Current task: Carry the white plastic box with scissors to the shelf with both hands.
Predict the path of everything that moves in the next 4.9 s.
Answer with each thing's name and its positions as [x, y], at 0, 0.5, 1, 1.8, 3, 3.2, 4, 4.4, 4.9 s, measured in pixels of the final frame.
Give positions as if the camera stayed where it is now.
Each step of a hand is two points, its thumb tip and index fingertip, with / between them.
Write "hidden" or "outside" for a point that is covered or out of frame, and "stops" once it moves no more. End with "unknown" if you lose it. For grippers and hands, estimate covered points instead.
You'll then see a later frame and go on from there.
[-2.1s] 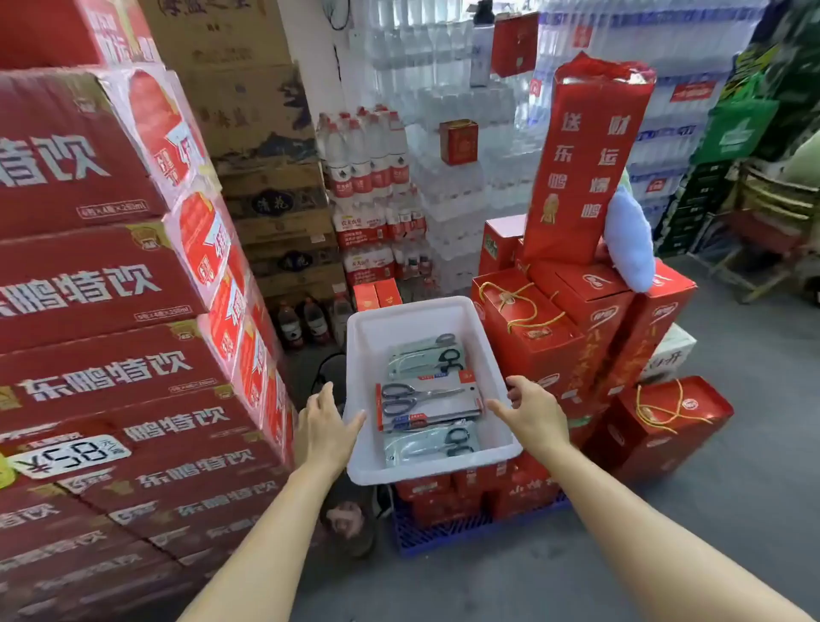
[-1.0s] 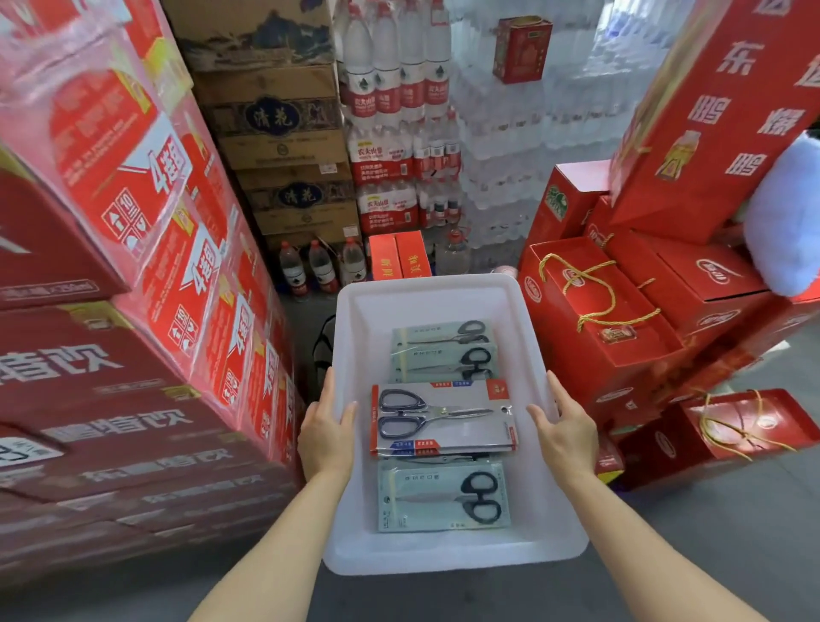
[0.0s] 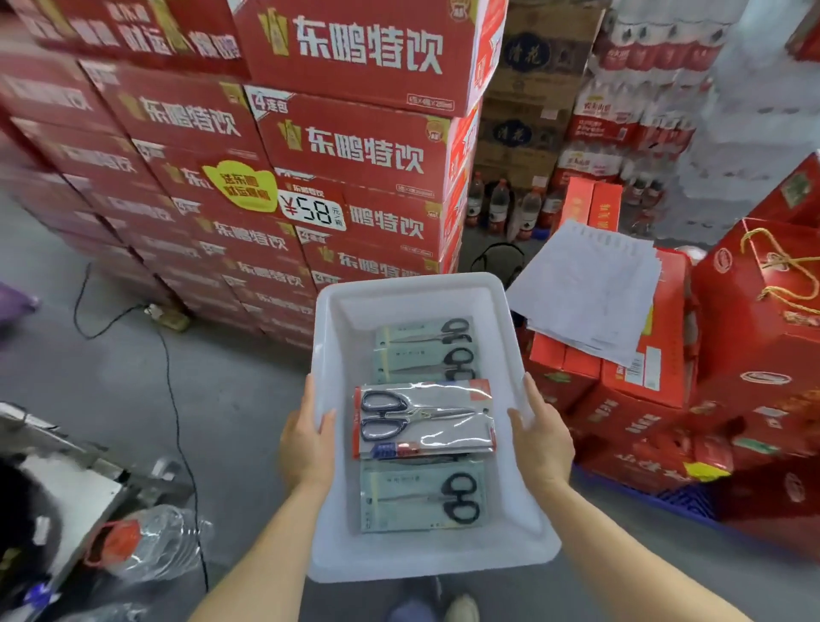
white plastic box: [425, 423] [259, 356] [132, 279] outside outside outside outside outside outside
large scissors on red and white card: [423, 418] [267, 358] [155, 289] [8, 233] outside outside outside outside outside
small scissors in pale green pack: [424, 335] [229, 275] [91, 206] outside outside outside outside outside outside
small scissors in pale green pack: [424, 363] [250, 308] [128, 243] outside outside outside outside outside outside
small scissors in pale green pack: [423, 498] [287, 427] [188, 347] [53, 269] outside outside outside outside outside
left hand: [328, 411]/[307, 374] [155, 384]/[117, 354] [36, 326]/outside outside outside outside outside outside outside
right hand: [515, 406]/[530, 369] [350, 314]/[357, 278] [233, 239]/[234, 206] [59, 178]/[55, 155] outside outside outside outside outside

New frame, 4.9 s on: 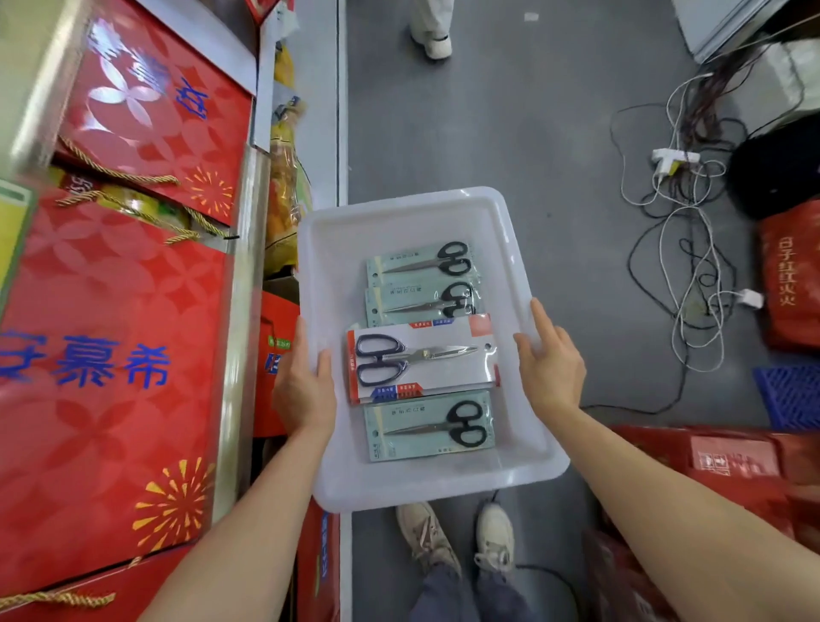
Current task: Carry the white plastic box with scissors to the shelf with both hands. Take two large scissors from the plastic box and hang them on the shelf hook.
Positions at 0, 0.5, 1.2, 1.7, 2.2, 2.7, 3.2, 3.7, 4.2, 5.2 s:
white plastic box: [423, 349] [440, 347] stops
large scissors on red and white card: [423, 358] [443, 348] [418, 321] [386, 307] [359, 302] [287, 253] outside hidden hidden hidden
large scissors on red and white card: hidden hidden [464, 346] [447, 352] [435, 313] [408, 247] [223, 55] hidden hidden hidden
small scissors in pale green pack: [420, 263] [439, 253] stops
small scissors in pale green pack: [422, 304] [439, 299] stops
left hand: [325, 351]/[297, 318] [404, 348]/[389, 299] [405, 311]/[395, 306] [368, 297]/[358, 303] [338, 298]/[335, 292] [233, 249]/[203, 222] unknown
right hand: [524, 332]/[539, 298] [529, 337]/[552, 298] [498, 366]/[507, 335] [475, 361]/[502, 380] [496, 293]/[496, 298] [433, 163]/[460, 95] unknown

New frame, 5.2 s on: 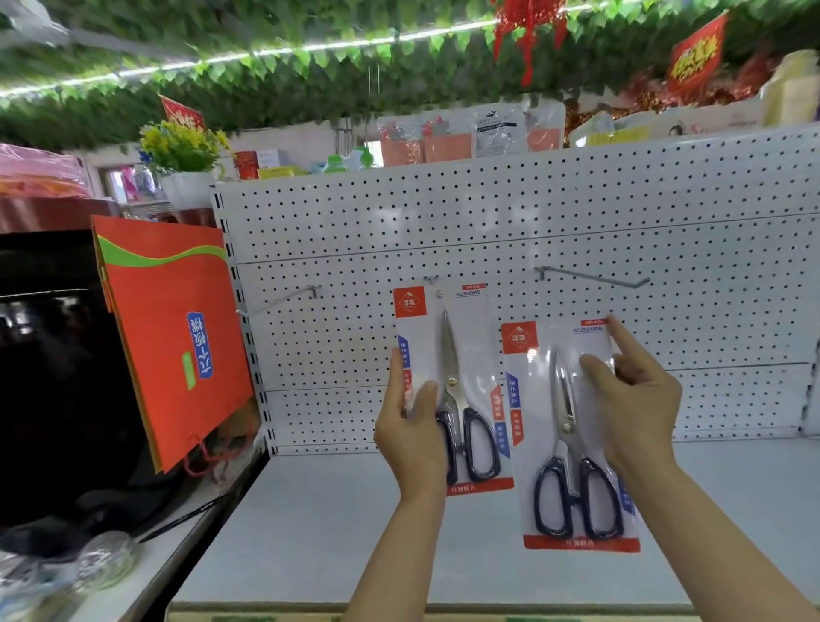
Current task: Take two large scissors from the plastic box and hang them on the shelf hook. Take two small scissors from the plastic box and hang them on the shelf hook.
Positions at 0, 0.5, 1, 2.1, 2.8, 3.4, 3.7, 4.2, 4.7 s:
large scissors on red and white card: [452, 389] [439, 383] [425, 366] [425, 366] [425, 366] [425, 366] hidden hidden hidden
large scissors on red and white card: [568, 433] [559, 427] [474, 402] [438, 363] [445, 359] stops
left hand: [432, 383]/[398, 352] [425, 379]/[396, 351] [386, 332]/[368, 311] [442, 317]/[429, 280] [526, 365]/[491, 282] outside outside outside outside
right hand: [589, 357]/[613, 311] [578, 350]/[602, 304] [493, 331]/[513, 287] [467, 319]/[479, 291] [562, 362]/[594, 305] outside outside outside outside

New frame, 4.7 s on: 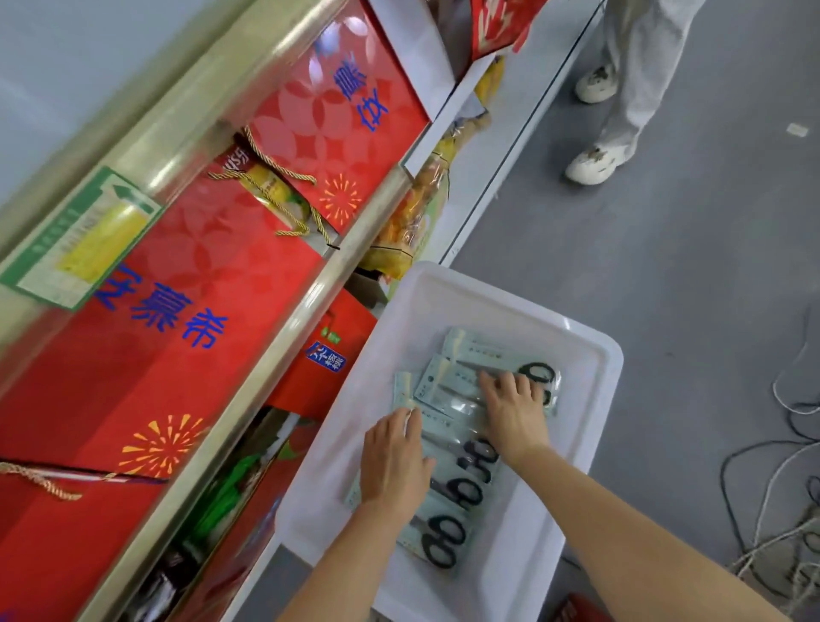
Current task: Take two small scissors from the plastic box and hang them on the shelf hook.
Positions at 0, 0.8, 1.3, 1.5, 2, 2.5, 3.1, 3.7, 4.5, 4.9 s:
small scissors in pale green pack: [502, 365] [531, 348] [496, 338] [409, 311] hidden hidden hidden hidden hidden hidden
small scissors in pale green pack: [468, 398] [473, 381] [432, 376] [319, 361] hidden hidden hidden hidden hidden hidden
left hand: [436, 444]/[419, 396] [487, 374]/[427, 407] [406, 358]/[393, 354] [290, 340]/[275, 333] unknown
right hand: [507, 435]/[494, 388] [555, 350]/[547, 303] [513, 344]/[518, 289] [427, 317]/[435, 243] unknown

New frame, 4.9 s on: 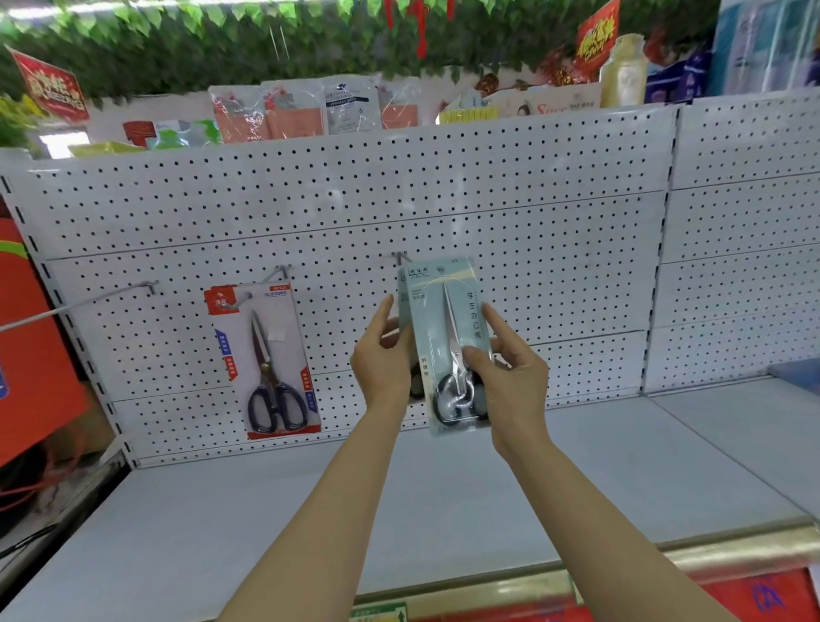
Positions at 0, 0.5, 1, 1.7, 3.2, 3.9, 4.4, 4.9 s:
small scissors in pale green pack: [451, 344] [439, 343] [428, 320] [412, 301] stops
small scissors in pale green pack: outside outside outside outside outside outside outside [500, 459]
small scissors in pale green pack: hidden hidden hidden outside outside outside outside [703, 591]
left hand: [410, 317]/[387, 295] [449, 304]/[419, 258] [426, 297]/[410, 253] [455, 390]/[418, 339] outside outside outside [499, 454]/[426, 392]
right hand: [465, 351]/[481, 303] [451, 352]/[468, 310] [445, 315]/[454, 285] [544, 394]/[561, 352] outside outside outside [642, 509]/[659, 439]

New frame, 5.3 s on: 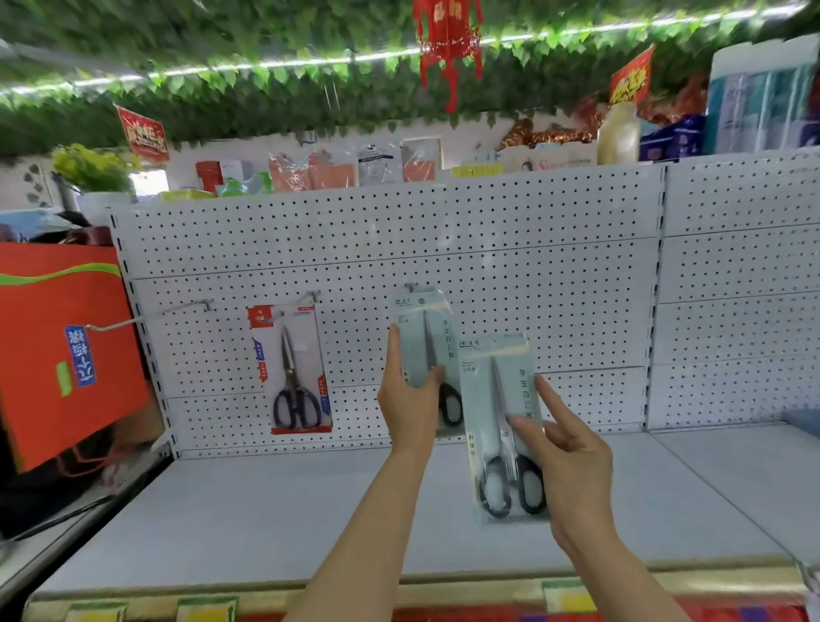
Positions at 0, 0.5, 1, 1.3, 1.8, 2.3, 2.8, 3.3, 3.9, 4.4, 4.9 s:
small scissors in pale green pack: [430, 363] [429, 361] [426, 354] [409, 340] hidden hidden hidden hidden hidden hidden hidden
small scissors in pale green pack: [504, 426] [486, 413] [472, 402] [438, 370] [428, 362] [424, 350] [424, 350] hidden hidden hidden hidden
left hand: [444, 368]/[395, 324] [448, 364]/[400, 328] [434, 361]/[399, 323] [390, 319]/[377, 299] [427, 331]/[406, 292] [419, 324]/[398, 288] [463, 429]/[433, 370] outside outside outside outside
right hand: [512, 416]/[537, 376] [497, 406]/[520, 367] [483, 392]/[505, 355] [446, 363]/[467, 328] [435, 353]/[453, 325] [442, 349]/[462, 322] [520, 432]/[544, 378] outside outside outside outside

